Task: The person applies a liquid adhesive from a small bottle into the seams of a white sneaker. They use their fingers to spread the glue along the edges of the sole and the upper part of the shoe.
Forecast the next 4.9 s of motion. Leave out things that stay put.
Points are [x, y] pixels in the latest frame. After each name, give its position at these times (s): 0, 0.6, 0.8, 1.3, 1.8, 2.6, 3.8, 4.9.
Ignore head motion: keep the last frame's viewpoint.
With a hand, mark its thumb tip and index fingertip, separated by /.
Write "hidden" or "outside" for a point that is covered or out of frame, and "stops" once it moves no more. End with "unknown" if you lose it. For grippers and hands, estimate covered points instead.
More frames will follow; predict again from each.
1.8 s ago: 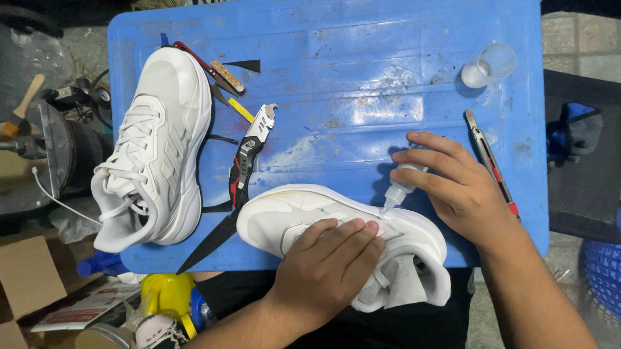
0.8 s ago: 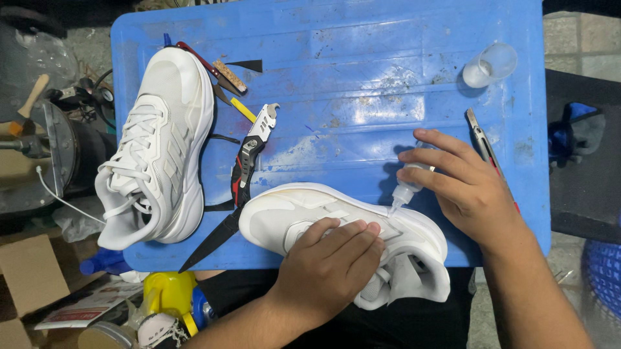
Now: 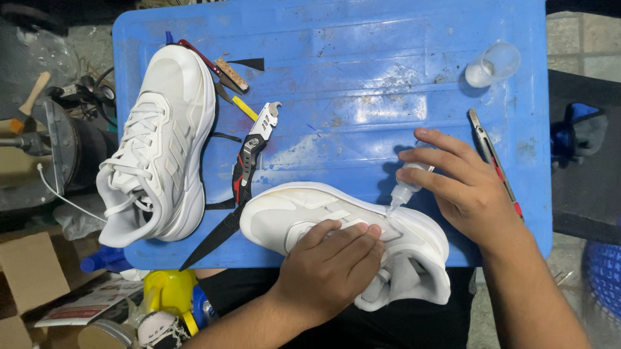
white sneaker: [346, 239] [344, 244] [344, 244] [345, 242] [345, 242] [345, 242] [363, 181] [343, 136]
small clear glue bottle with nozzle: [409, 180] [394, 177] [385, 178] [375, 172] [384, 176] [387, 176] [431, 188] [396, 206]
left hand: [375, 258]/[378, 246] [332, 244]/[351, 215] [332, 249]/[351, 223] [338, 245]/[352, 224] [338, 246]/[352, 226] [342, 246]/[352, 230] [354, 257]/[317, 179] [326, 186]/[285, 125]
right hand: [419, 175]/[401, 170] [404, 180]/[388, 160] [394, 181]/[376, 166] [386, 173]/[363, 166] [389, 172]/[371, 165] [395, 173]/[374, 166] [421, 205]/[435, 173] [385, 222]/[394, 186]

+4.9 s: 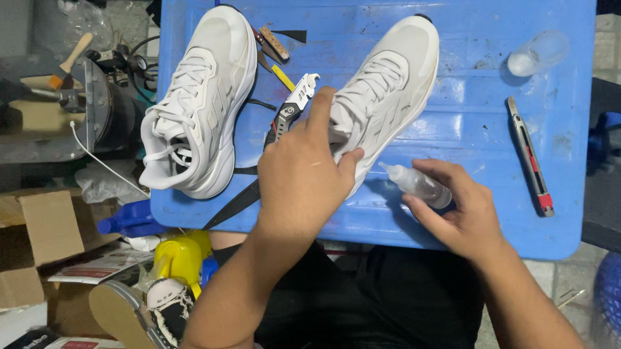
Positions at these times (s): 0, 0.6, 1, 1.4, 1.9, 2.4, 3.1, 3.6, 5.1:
white sneaker: [380, 105] [380, 103] [380, 103] [380, 104] [381, 104] [380, 104] [381, 103] [389, 113] [388, 122]
small clear glue bottle with nozzle: [421, 186] [419, 185] [417, 186] [417, 187] [412, 190] [416, 187] [417, 188] [453, 168] [453, 163]
left hand: [357, 155]/[326, 89] [360, 162]/[334, 100] [358, 159]/[334, 99] [355, 157]/[334, 99] [355, 159]/[336, 101] [353, 155]/[336, 100] [352, 155]/[338, 102] [359, 164]/[344, 105] [339, 163]/[333, 160]
right hand: [408, 201]/[421, 165] [407, 195]/[416, 166] [406, 195]/[415, 166] [407, 194]/[415, 167] [403, 198]/[410, 171] [406, 195]/[416, 167] [406, 194]/[416, 167] [439, 185]/[466, 146] [371, 182]/[359, 166]

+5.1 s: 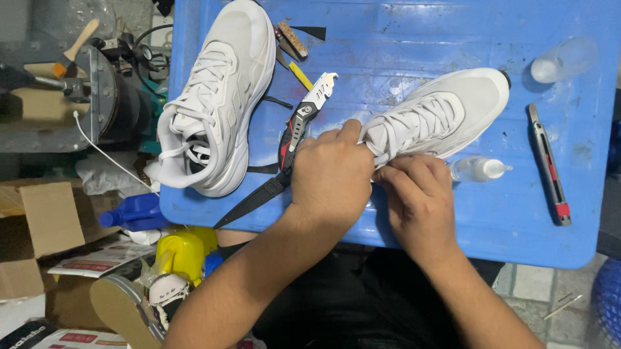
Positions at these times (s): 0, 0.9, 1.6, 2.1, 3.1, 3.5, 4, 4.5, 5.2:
white sneaker: [412, 128] [413, 129] [418, 138] [407, 114] [369, 93] [367, 95] [368, 95] [367, 95] [360, 95]
small clear glue bottle with nozzle: [477, 170] [477, 170] [477, 170] [453, 188] [444, 187] [444, 181] [444, 181] [441, 188] [439, 192]
left hand: [359, 168]/[353, 164] [359, 166]/[354, 163] [356, 199]/[350, 162] [368, 177]/[350, 151] [381, 156]/[350, 161] [382, 154]/[356, 163] [380, 154]/[358, 164] [378, 153]/[354, 165] [378, 147]/[356, 159]
right hand: [391, 188]/[381, 171] [377, 191]/[372, 175] [470, 203]/[548, 191] [440, 201]/[452, 162] [425, 199]/[437, 165] [425, 192]/[436, 157] [425, 192]/[434, 160] [424, 195]/[433, 168] [421, 199]/[428, 171]

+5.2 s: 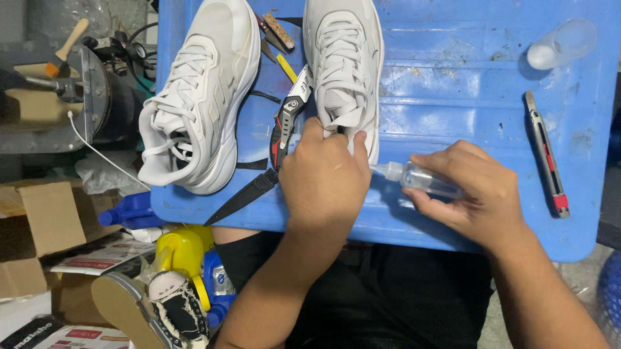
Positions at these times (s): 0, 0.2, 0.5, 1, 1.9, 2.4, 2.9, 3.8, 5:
small clear glue bottle with nozzle: [427, 180] [441, 176] [461, 166] [459, 161] [455, 150] [452, 152] [452, 155] [487, 151] [476, 152]
left hand: [363, 136]/[342, 149] [375, 140]/[340, 145] [389, 162]/[364, 111] [372, 149]/[391, 138] [368, 148]/[385, 136] [368, 142]/[376, 138] [364, 146]/[376, 138] [388, 149]/[432, 121] [391, 147]/[408, 125]
right hand: [409, 189]/[416, 160] [426, 192]/[435, 157] [458, 180]/[467, 151] [453, 178]/[454, 142] [444, 160]/[454, 130] [444, 159]/[449, 132] [444, 166]/[451, 137] [470, 159]/[492, 134] [456, 165]/[478, 136]

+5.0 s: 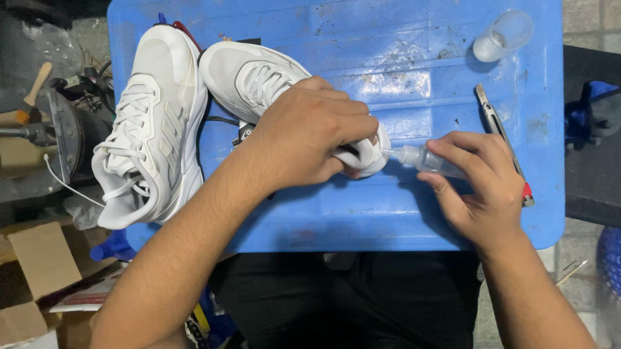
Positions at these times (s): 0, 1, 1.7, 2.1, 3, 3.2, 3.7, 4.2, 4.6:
white sneaker: [289, 102] [298, 105] [330, 152] [326, 175] [318, 171] [322, 172] [327, 182] stops
small clear glue bottle with nozzle: [435, 161] [463, 152] [469, 158] [437, 171] [431, 171] [442, 178] [422, 179] [418, 186] [427, 187]
left hand: [351, 165]/[361, 143] [335, 149]/[358, 91] [383, 124]/[344, 104] [352, 172]/[336, 128] [344, 180]/[339, 155] [364, 177]/[345, 140] [362, 148]/[359, 123] [361, 147]/[358, 125] [364, 157]/[352, 126]
right hand: [418, 174]/[435, 145] [451, 162]/[474, 131] [460, 168]/[486, 146] [424, 183]/[441, 149] [413, 184]/[427, 153] [425, 189]/[438, 159] [404, 187]/[415, 155] [399, 192]/[408, 161] [407, 193]/[419, 164]

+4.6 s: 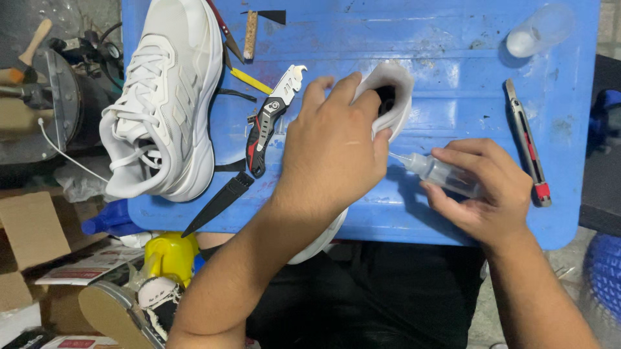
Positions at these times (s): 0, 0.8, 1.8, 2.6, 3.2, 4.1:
white sneaker: [344, 160] [341, 136] [341, 135] [344, 136] [339, 131] [340, 132]
small clear glue bottle with nozzle: [444, 174] [431, 137] [422, 148] [444, 136] [446, 126] [439, 126]
left hand: [384, 140]/[375, 106] [356, 119]/[347, 91] [351, 122]/[350, 98] [366, 123]/[350, 92] [379, 101]/[373, 77] [379, 95]/[368, 84]
right hand: [422, 181]/[439, 151] [410, 150]/[414, 115] [404, 159]/[407, 126] [422, 145]/[435, 116] [427, 137]/[443, 107] [418, 132]/[431, 101]

